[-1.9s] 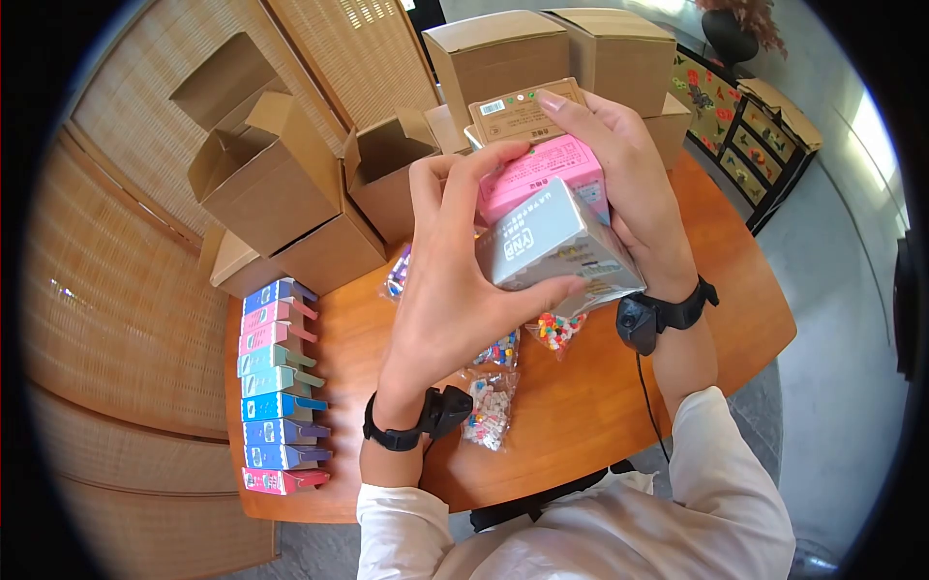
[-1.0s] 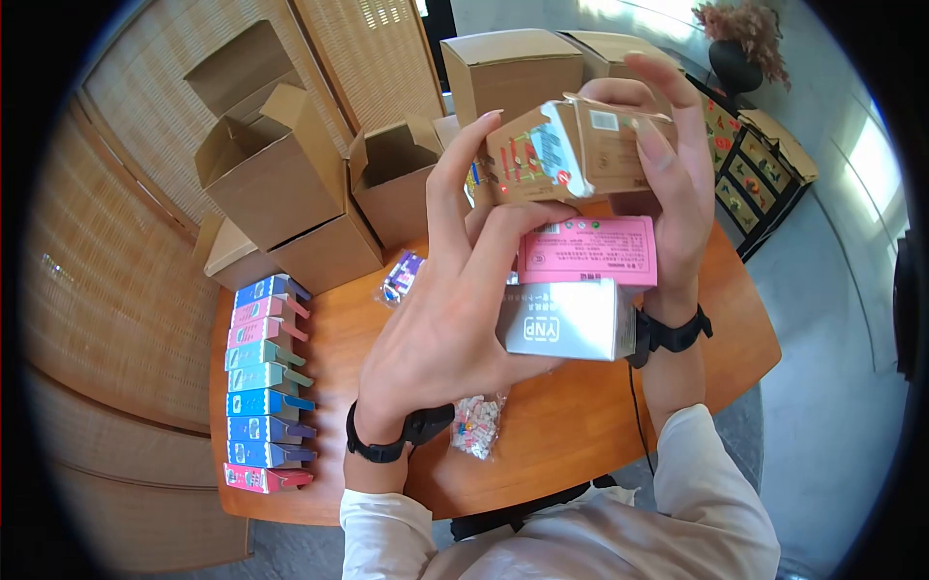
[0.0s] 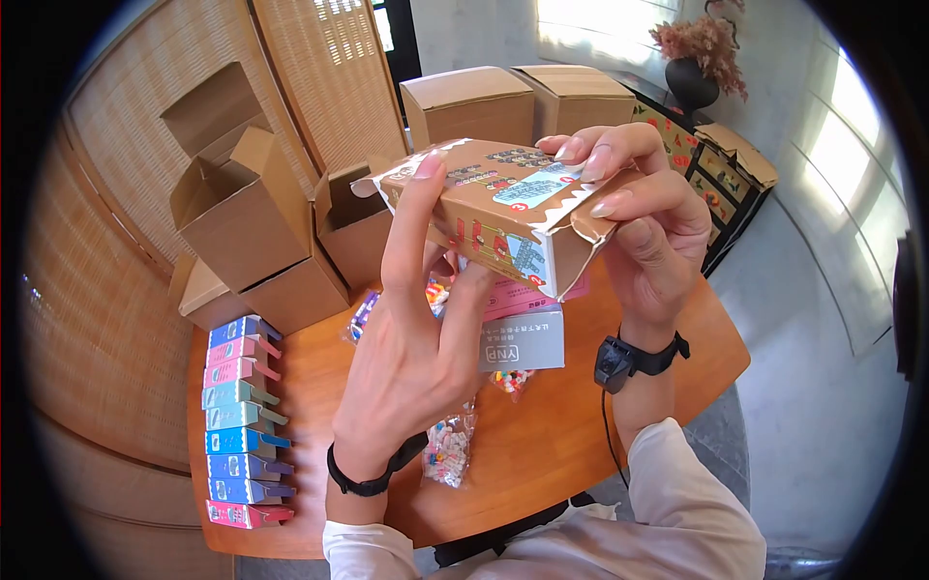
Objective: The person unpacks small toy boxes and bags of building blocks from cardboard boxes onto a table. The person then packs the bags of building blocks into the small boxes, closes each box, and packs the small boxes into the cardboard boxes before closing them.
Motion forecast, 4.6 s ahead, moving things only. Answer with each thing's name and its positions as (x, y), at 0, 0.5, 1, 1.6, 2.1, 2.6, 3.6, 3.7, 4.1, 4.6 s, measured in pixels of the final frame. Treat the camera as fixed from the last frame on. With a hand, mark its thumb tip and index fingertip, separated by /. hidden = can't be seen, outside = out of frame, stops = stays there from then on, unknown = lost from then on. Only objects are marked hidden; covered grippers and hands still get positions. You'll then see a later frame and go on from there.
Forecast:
brown toy box: (493, 210) (500, 217) (510, 214) (506, 219) (500, 218) (502, 229) (497, 161) (469, 148) (429, 165) (343, 386)
pair of pink and gray toy boxes: (523, 319) (529, 321) (536, 330) (541, 333) (533, 327) (544, 335) (543, 303) (531, 291) (516, 318) (372, 510)
left hand: (491, 309)/(477, 252) (483, 308)/(495, 258) (494, 283)/(489, 225) (482, 278)/(494, 227) (481, 274)/(502, 257) (496, 279)/(510, 235) (531, 350)/(490, 231) (520, 359)/(466, 219) (479, 409)/(440, 233) (395, 543)/(321, 474)
right hand: (622, 240)/(602, 205) (629, 192)/(581, 132) (703, 187)/(605, 106) (682, 166)/(567, 132) (676, 147)/(575, 101) (664, 168)/(618, 136) (650, 182)/(593, 95) (621, 198)/(567, 114) (505, 244)/(496, 183) (387, 414)/(374, 358)

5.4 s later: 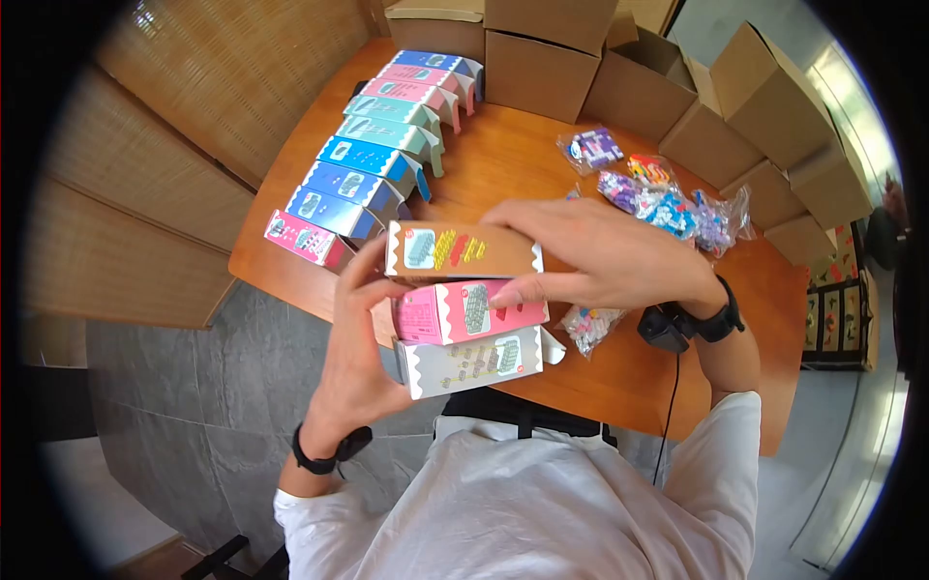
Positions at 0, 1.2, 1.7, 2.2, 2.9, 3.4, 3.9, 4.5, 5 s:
brown toy box: (462, 251) (397, 26) (417, 25) stops
pair of pink and gray toy boxes: (467, 338) (390, 67) (402, 59) (405, 48) stops
left hand: (453, 365)/(403, 276) (355, 46)/(340, 39) (371, 34)/(369, 31) outside (710, 96)/(748, 61) (751, 82)/(794, 65) (762, 63)/(793, 80) (760, 58)/(809, 89) (750, 67)/(803, 94)
right hand: (501, 302)/(485, 233) (423, 36)/(432, 23) (436, 81)/(439, 62) (419, 65)/(427, 57) (809, 84)/(820, 83) (812, 90)/(818, 74) (810, 105)/(799, 48) (832, 122)/(816, 92) (839, 105)/(837, 96)

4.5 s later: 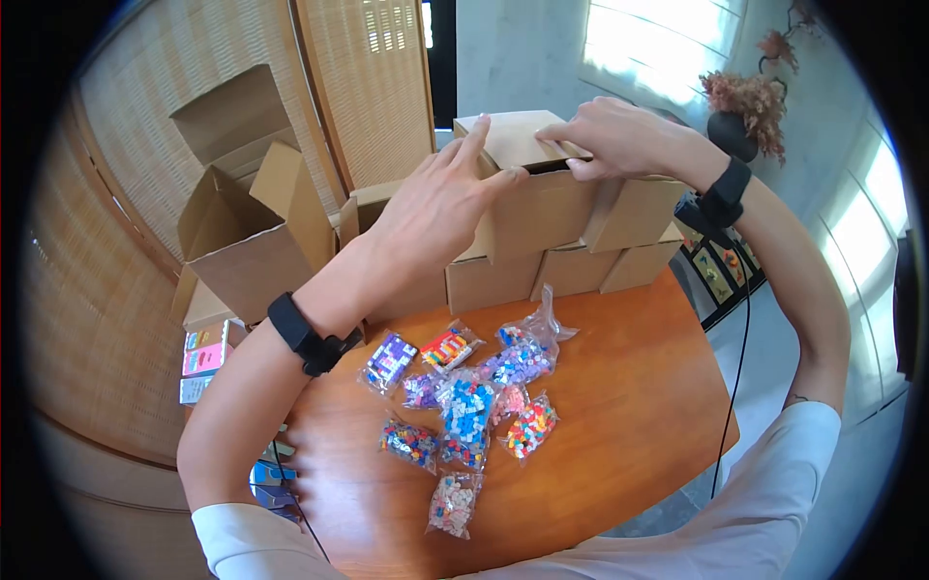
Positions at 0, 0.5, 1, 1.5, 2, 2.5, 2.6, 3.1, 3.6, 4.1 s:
cardboard box with tuck lid: (530, 186) (536, 186) (538, 191) (545, 189) (528, 185) (528, 192) (529, 199) (517, 200) (513, 203) (511, 211)
bunch of gray, pink and purple toy boxes: hidden hidden hidden (551, 175) (551, 175) (527, 173) (532, 182) (494, 179) (474, 171) (508, 171)
left hand: (452, 195)/(528, 169) (447, 218)/(528, 177) (447, 224)/(530, 178) (484, 168)/(547, 148) (472, 158)/(467, 151) (482, 220)/(484, 190) (486, 218)/(491, 189) (472, 214)/(476, 188) (471, 202)/(478, 170) (486, 207)/(460, 147)
right hand: (585, 160)/(554, 138) (590, 120)/(586, 106) (567, 117)/(590, 130) (543, 107)/(538, 115) (566, 150)/(569, 138) (524, 163)/(532, 140) (488, 171)/(507, 148) (457, 167)/(468, 153) (452, 174)/(466, 163) (444, 140)/(472, 132)

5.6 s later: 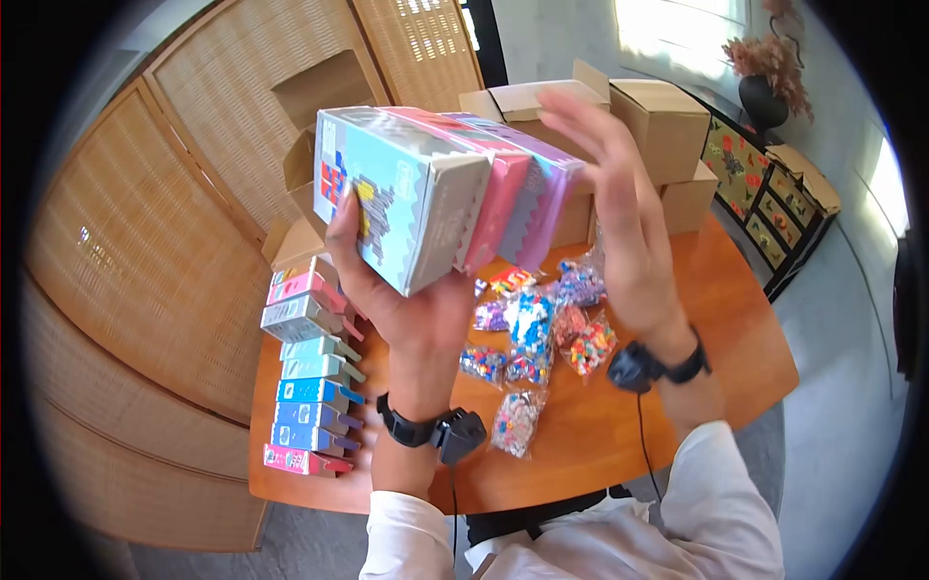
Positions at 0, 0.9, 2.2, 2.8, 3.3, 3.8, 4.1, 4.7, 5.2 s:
bunch of gray, pink and purple toy boxes: (443, 191) (443, 198) (439, 195) (417, 205) (412, 210) (342, 213) (352, 225) (429, 206) (433, 205)
bag of purple and blue blocks: hidden hidden hidden hidden (515, 199) (543, 258) (559, 285) stops
left hand: (335, 197)/(381, 148) (335, 231)/(394, 169) (340, 225)/(391, 167) (319, 230)/(362, 170) (328, 234)/(355, 178) (277, 238)/(289, 176) (277, 242)/(293, 177) (372, 230)/(406, 181) (367, 217)/(395, 173)
right hand: (608, 172)/(539, 102) (505, 215)/(545, 132) (503, 216)/(538, 140) (516, 214)/(521, 175) (520, 210)/(524, 201) (572, 233)/(567, 238) (569, 247)/(576, 232) (498, 251)/(526, 180) (527, 232)/(551, 166)

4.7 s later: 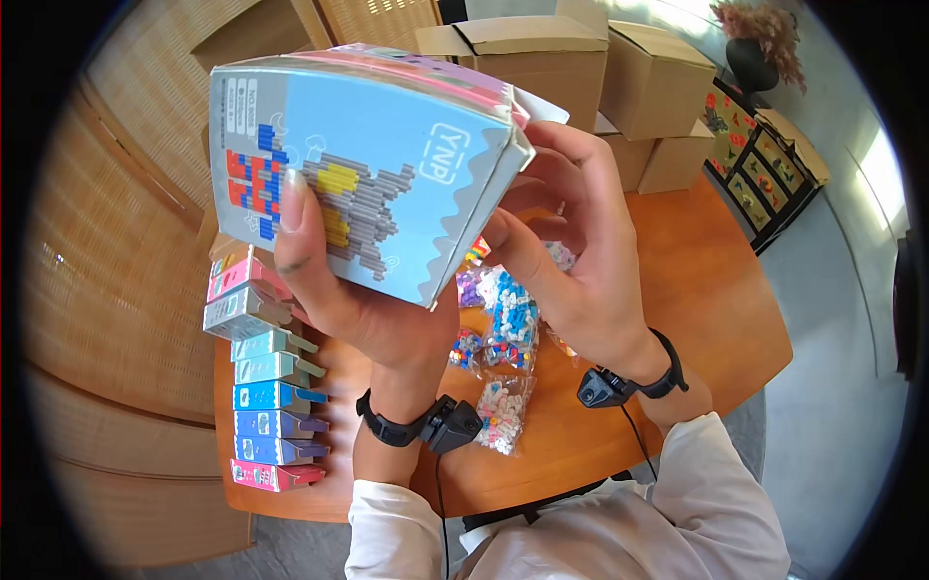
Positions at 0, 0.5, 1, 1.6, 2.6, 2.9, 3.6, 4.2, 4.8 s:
bunch of gray, pink and purple toy boxes: (370, 167) (376, 165) (353, 177) (269, 195) (355, 182) (391, 177) (262, 200) (452, 374) (226, 411)
bag of orange, red and white blocks: hidden hidden (514, 173) (497, 268) (475, 248) stops
left hand: (271, 222)/(329, 132) (268, 199)/(317, 123) (243, 234)/(234, 159) (157, 289)/(150, 180) (253, 224)/(270, 131) (229, 257)/(227, 151) (136, 289)/(148, 199) (432, 492)/(322, 343) (228, 460)/(197, 415)
right hand: (479, 231)/(518, 122) (524, 202)/(563, 102) (547, 179)/(536, 175) (503, 227)/(517, 218) (529, 211)/(575, 120) (517, 230)/(525, 162) (616, 223)/(618, 228) (539, 426)/(513, 269) (242, 449)/(191, 347)

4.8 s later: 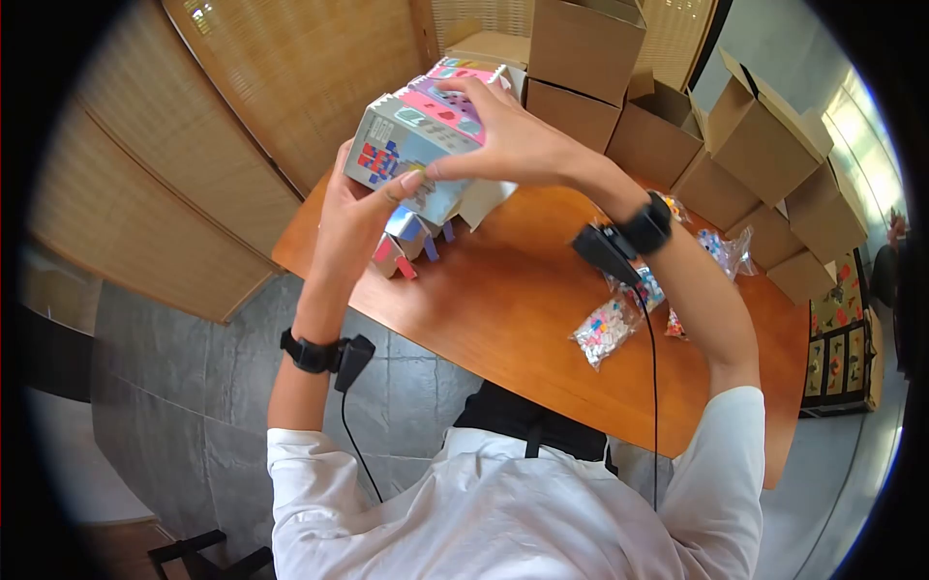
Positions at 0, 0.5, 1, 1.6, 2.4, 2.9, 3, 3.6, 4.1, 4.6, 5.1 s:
cardboard box with tuck lid: (766, 133) (766, 133) (766, 133) (766, 133) (766, 133) (766, 133) (766, 133) (761, 136) (774, 97) (695, 84) (677, 77)
bunch of gray, pink and purple toy boxes: (424, 145) (411, 131) (420, 139) (416, 135) (421, 141) stops
left hand: (414, 171)/(390, 127) (392, 169)/(375, 121) (389, 165)/(374, 122) (386, 168)/(371, 119) (647, 172)/(662, 125) (750, 140)/(746, 93) (746, 128)/(728, 78) (749, 79)/(737, 92) (737, 38)/(737, 55) (688, 47)/(669, 11) (685, 127)/(700, 94)
right hand: (434, 174)/(446, 77) (409, 165)/(427, 97) (445, 176)/(462, 127) (446, 177)/(459, 122) (836, 206)/(843, 190) (829, 201)/(835, 186) (826, 184)/(839, 171) (818, 148)/(824, 136) (844, 120)/(855, 117) (759, 87)/(763, 65) (746, 71)/(743, 60)

